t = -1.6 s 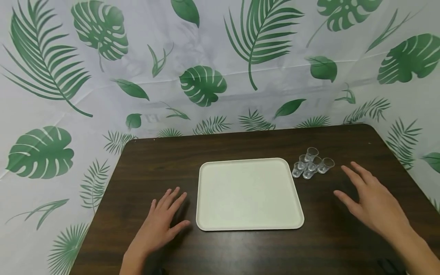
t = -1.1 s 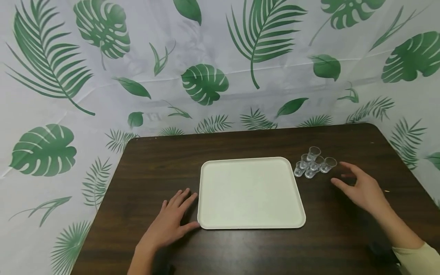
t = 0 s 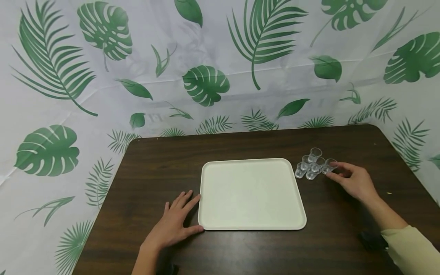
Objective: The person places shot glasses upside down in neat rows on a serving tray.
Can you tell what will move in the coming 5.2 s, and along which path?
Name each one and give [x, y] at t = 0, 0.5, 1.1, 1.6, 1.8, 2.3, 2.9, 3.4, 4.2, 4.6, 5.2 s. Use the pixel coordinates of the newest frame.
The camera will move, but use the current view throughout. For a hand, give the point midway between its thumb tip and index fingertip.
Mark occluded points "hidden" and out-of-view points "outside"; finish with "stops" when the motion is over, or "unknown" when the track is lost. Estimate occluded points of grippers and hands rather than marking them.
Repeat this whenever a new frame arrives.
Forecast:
clear shot glass: [329, 167] [330, 167] [335, 167] [336, 160] [333, 156] [308, 157] [277, 167] [256, 178] [224, 174] [216, 172] [216, 173]
right hand: [330, 168] [331, 169] [336, 170] [337, 164] [334, 161] [312, 160] [279, 168] [257, 175] [223, 168] [215, 168] [214, 170]

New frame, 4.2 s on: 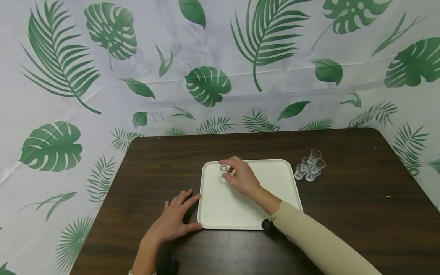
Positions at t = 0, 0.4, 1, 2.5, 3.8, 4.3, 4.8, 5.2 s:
clear shot glass: [224, 173] [217, 171] stops
clear shot glass: [318, 167] [318, 167] [318, 167] [318, 167] [318, 167] [318, 167] [320, 167] [327, 163]
right hand: [223, 168] [216, 168] [214, 169] [280, 160] [320, 168] [318, 169] [320, 169] [326, 166]

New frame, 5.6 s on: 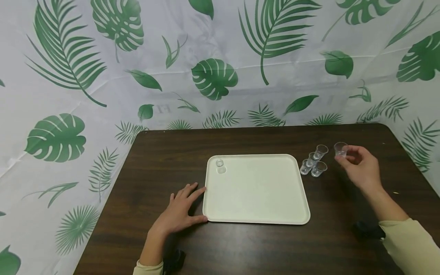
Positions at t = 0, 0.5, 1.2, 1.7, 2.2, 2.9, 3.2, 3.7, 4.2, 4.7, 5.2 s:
clear shot glass: [340, 151] [332, 142] [295, 147] [272, 158] [258, 163] [237, 166] [234, 166] stops
right hand: [343, 153] [334, 144] [300, 148] [275, 158] [259, 161] [237, 164] [233, 164] [233, 164] [238, 161] [255, 157] [301, 154]

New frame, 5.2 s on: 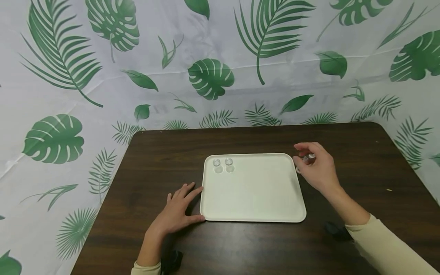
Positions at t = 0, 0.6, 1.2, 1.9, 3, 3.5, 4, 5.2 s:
clear shot glass: [314, 168] [314, 168] [314, 167] [315, 168] [330, 155] [315, 147] [291, 153] [249, 167]
right hand: [297, 153] [328, 164] [314, 169] [314, 170] [330, 159] [317, 150] [294, 155] [250, 162]

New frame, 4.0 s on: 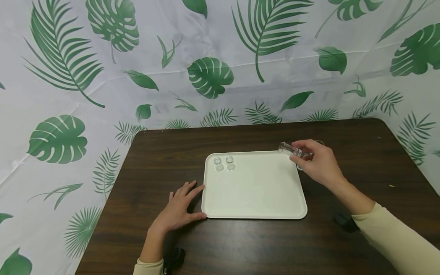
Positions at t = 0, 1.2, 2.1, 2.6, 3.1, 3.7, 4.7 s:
clear shot glass: [290, 150] [250, 164] [242, 163] stops
right hand: [294, 153] [251, 160] [241, 161] [244, 161] [261, 160] [322, 144] [316, 149]

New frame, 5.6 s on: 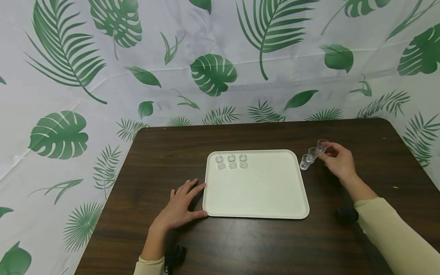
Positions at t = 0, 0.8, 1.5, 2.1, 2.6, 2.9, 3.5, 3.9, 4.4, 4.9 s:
clear shot glass: [321, 147] [331, 140] [301, 132] [273, 154] [265, 159] [260, 160] [256, 161] stops
right hand: [322, 148] [329, 142] [304, 135] [274, 152] [266, 155] [260, 156] [255, 158] [255, 158] [255, 156] [271, 148]

